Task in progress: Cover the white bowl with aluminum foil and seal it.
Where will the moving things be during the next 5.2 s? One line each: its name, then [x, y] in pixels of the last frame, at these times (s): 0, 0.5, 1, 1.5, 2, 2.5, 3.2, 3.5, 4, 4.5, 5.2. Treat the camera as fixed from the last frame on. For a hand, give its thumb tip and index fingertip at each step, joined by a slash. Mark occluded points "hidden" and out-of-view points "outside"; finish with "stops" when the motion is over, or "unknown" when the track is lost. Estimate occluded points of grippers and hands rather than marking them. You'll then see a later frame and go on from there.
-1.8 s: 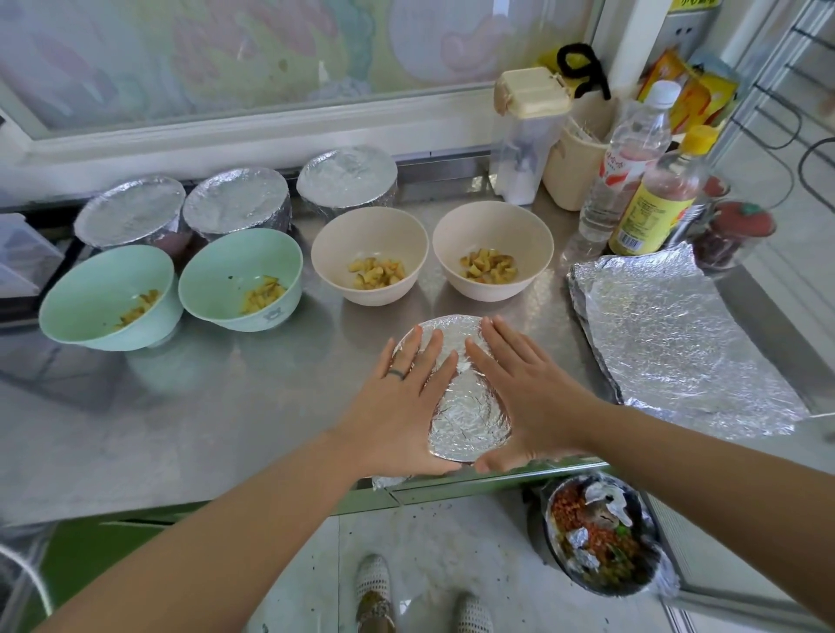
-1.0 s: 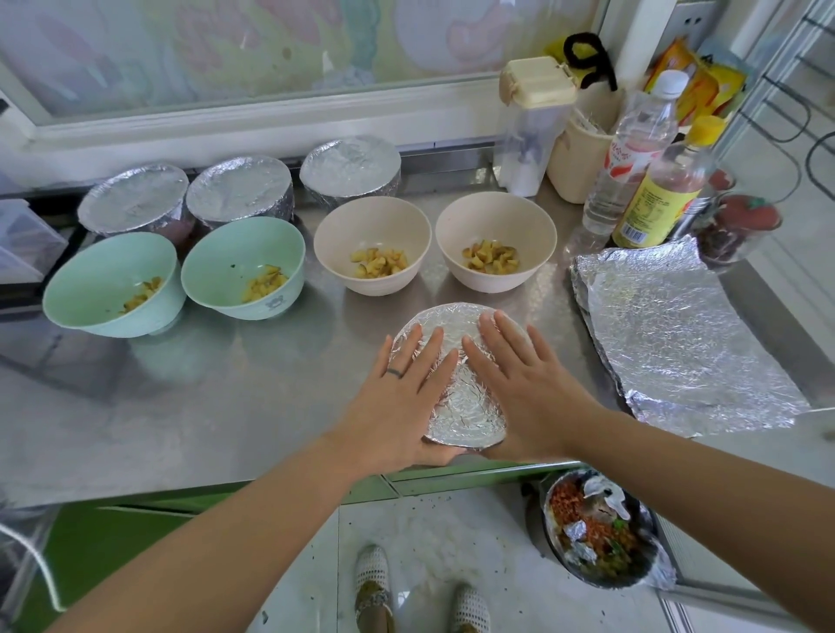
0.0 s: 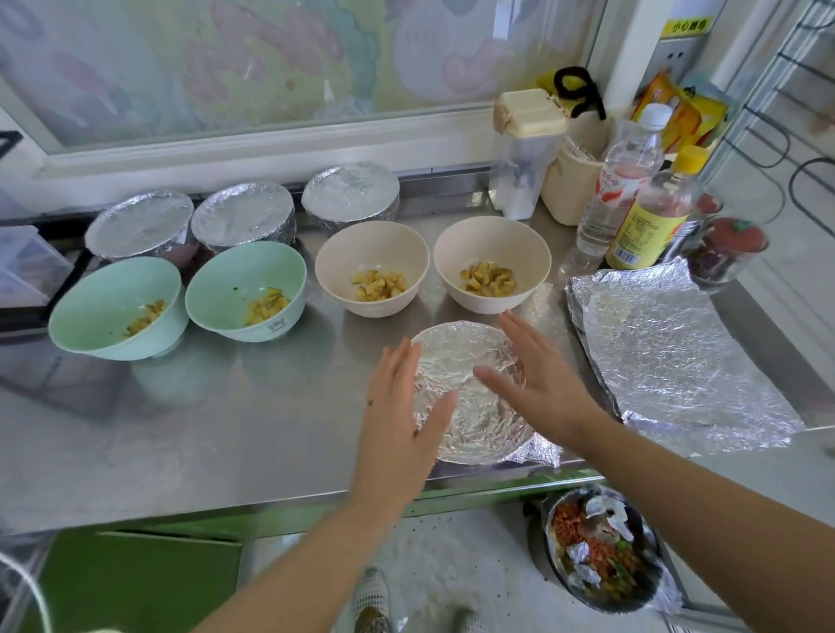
foil-covered bowl: [467, 392] [458, 390] [446, 379] [441, 383] [440, 380] [449, 380] [451, 378] [448, 378] [448, 377] [446, 376] [444, 368]
left hand: [458, 392]/[417, 339] [408, 386]/[386, 357] [373, 341]/[372, 331] [410, 431]/[411, 443] [408, 425]/[418, 452] [415, 428]/[423, 456] [414, 432]/[423, 454] [417, 421]/[419, 453] [424, 433]/[431, 452] [425, 431]/[430, 444] [418, 418]/[420, 427]
right hand: [472, 370]/[497, 311] [490, 358]/[490, 334] [474, 370]/[497, 337] [421, 416]/[444, 320] [418, 405]/[440, 321] [444, 445]/[452, 445] [429, 436]/[440, 444] [446, 449]/[448, 442] [444, 438]/[451, 445] [443, 432]/[450, 439] [449, 433]/[456, 431]

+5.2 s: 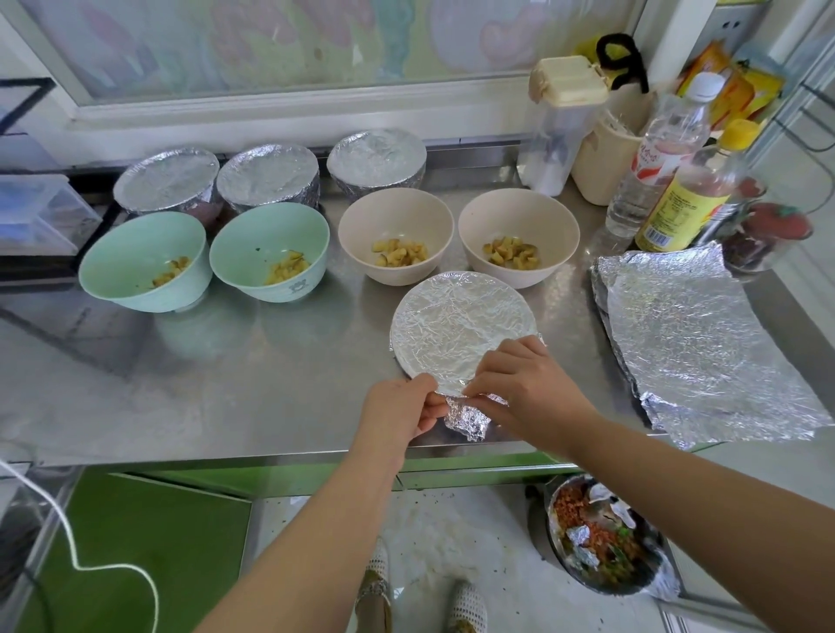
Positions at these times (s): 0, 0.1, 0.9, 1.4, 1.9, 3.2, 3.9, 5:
left hand: [433, 385]/[436, 394] [436, 385]/[438, 394] [469, 417]/[458, 405] [442, 410]/[443, 409] [429, 400]/[431, 401] [431, 378]/[444, 388] [433, 381]/[444, 405] [427, 379]/[433, 392]
right hand: [465, 400]/[471, 400] [466, 396]/[474, 400] [464, 394]/[467, 399] [462, 403]/[467, 403] [455, 394]/[464, 399] [447, 392]/[456, 399] [464, 400]/[471, 385] [442, 389]/[454, 393]

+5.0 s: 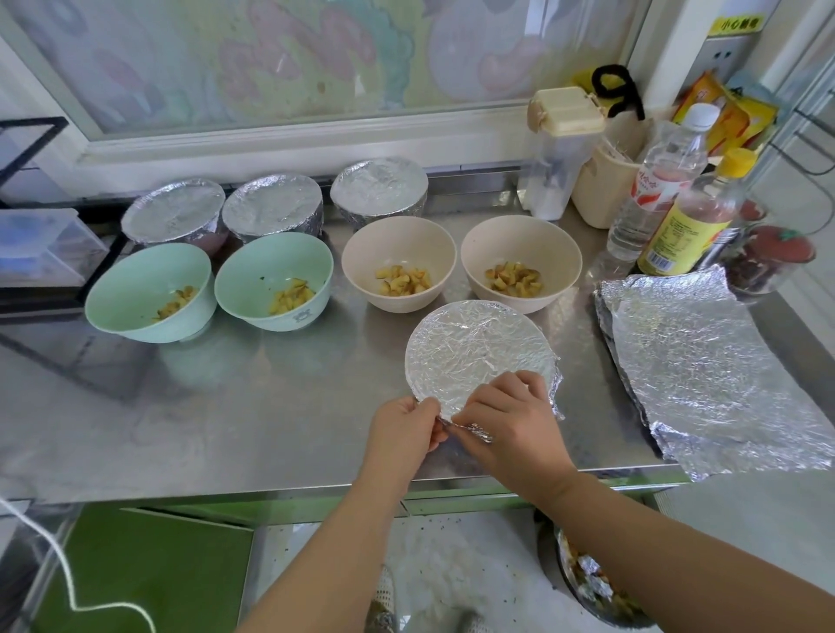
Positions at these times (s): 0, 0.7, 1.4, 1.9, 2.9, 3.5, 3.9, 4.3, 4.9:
left hand: [433, 410]/[439, 424] [435, 401]/[431, 412] [444, 392]/[444, 409] [429, 383]/[443, 392] [437, 399]/[463, 453] [443, 398]/[458, 431] [418, 381]/[442, 407] [442, 418]/[438, 413] [444, 403]/[436, 405]
right hand: [448, 421]/[461, 424] [452, 417]/[456, 416] [458, 417]/[462, 421] [465, 421]/[471, 426] [478, 385]/[489, 334] [469, 386]/[507, 315] [482, 406]/[495, 327] [474, 427]/[461, 409] [473, 409]/[477, 410]

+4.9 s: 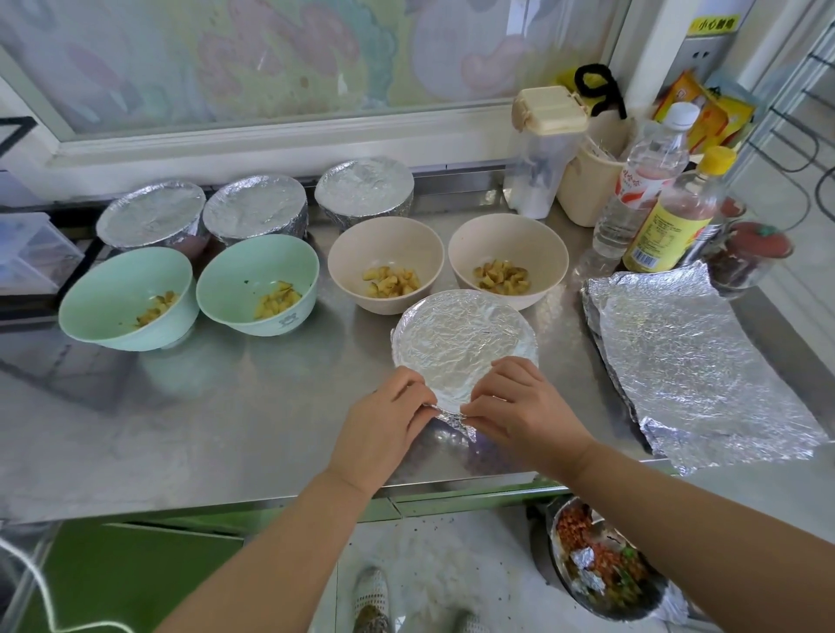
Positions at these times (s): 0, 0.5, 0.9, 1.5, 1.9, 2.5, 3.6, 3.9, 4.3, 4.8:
foil-covered bowl: [465, 354] [464, 354] [470, 356] [473, 359] [473, 357] [473, 359] [478, 355] stops
left hand: [435, 405]/[427, 407] [434, 410]/[429, 408] [445, 408]/[435, 410] [479, 471]/[449, 458] [484, 443]/[460, 434] [479, 435]/[485, 448] [449, 400]/[475, 435] [445, 400]/[471, 425] [446, 400]/[468, 411] [443, 398]/[458, 406]
right hand: [464, 410]/[468, 411] [462, 408]/[476, 411] [470, 405]/[484, 418] [455, 398]/[474, 304] [442, 408]/[471, 308] [446, 406]/[469, 311] [463, 443]/[470, 406] [476, 416]/[491, 411] [491, 405]/[497, 417] [476, 406]/[484, 415]

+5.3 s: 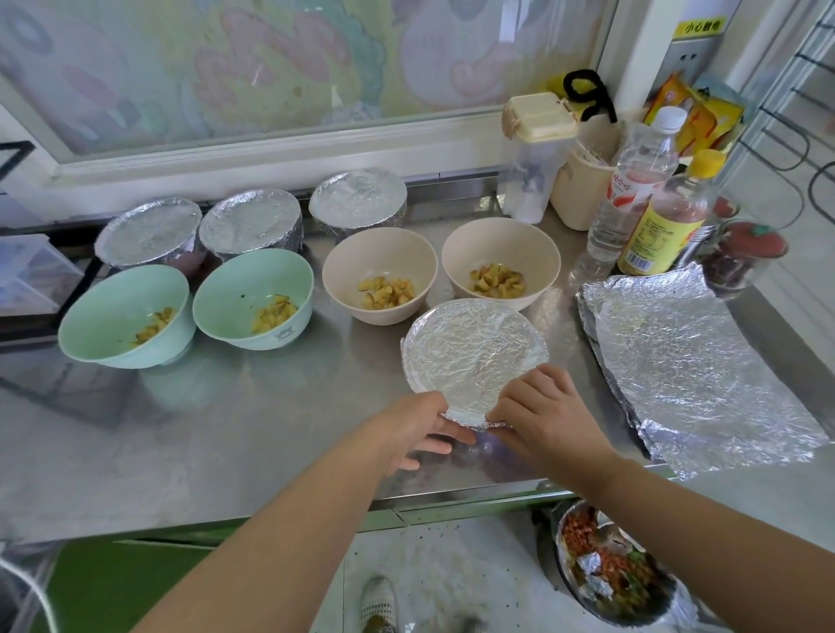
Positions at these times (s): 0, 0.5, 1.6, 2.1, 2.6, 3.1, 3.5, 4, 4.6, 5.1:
foil-covered bowl: [475, 363] [472, 360] [452, 372] stops
left hand: [441, 411]/[460, 415] [444, 411]/[456, 423] [402, 373]/[389, 362] [431, 424]/[428, 441] [434, 421]/[426, 433] [439, 421]/[425, 432] [439, 423]/[429, 429] [406, 427]/[403, 418] [428, 426]/[424, 429] [429, 425]/[426, 431]
right hand: [491, 419]/[500, 420] [494, 414]/[497, 421] [461, 467]/[448, 394] [459, 436]/[462, 440] [449, 435]/[456, 438] [447, 423]/[457, 435] [445, 417]/[457, 430] [461, 439]/[456, 425] [449, 427]/[460, 433] [443, 417]/[455, 430]

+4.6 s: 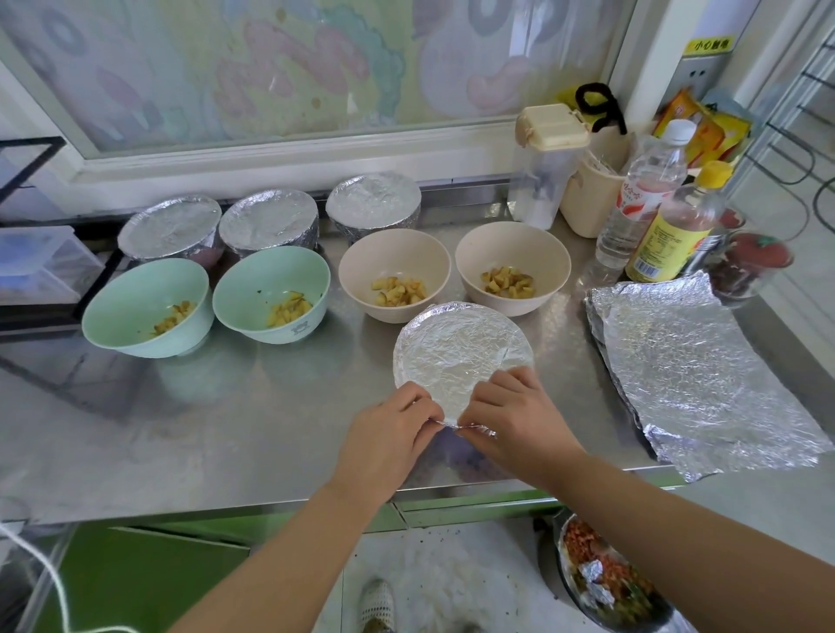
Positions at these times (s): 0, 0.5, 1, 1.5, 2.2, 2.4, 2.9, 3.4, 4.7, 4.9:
left hand: [440, 420]/[436, 423] [441, 419]/[438, 425] [434, 429]/[435, 417] [442, 425]/[440, 425] [445, 429]/[437, 425] [442, 419]/[437, 425] [437, 431]/[434, 421] [446, 421]/[444, 423] [428, 402]/[439, 400] [427, 402]/[431, 394]
right hand: [460, 422]/[471, 428] [455, 412]/[466, 425] [479, 440]/[469, 415] [456, 413]/[473, 423] [457, 424]/[470, 429] [454, 420]/[470, 429] [475, 435]/[471, 418] [462, 416]/[477, 423] [458, 399]/[497, 314] [457, 400]/[497, 314]

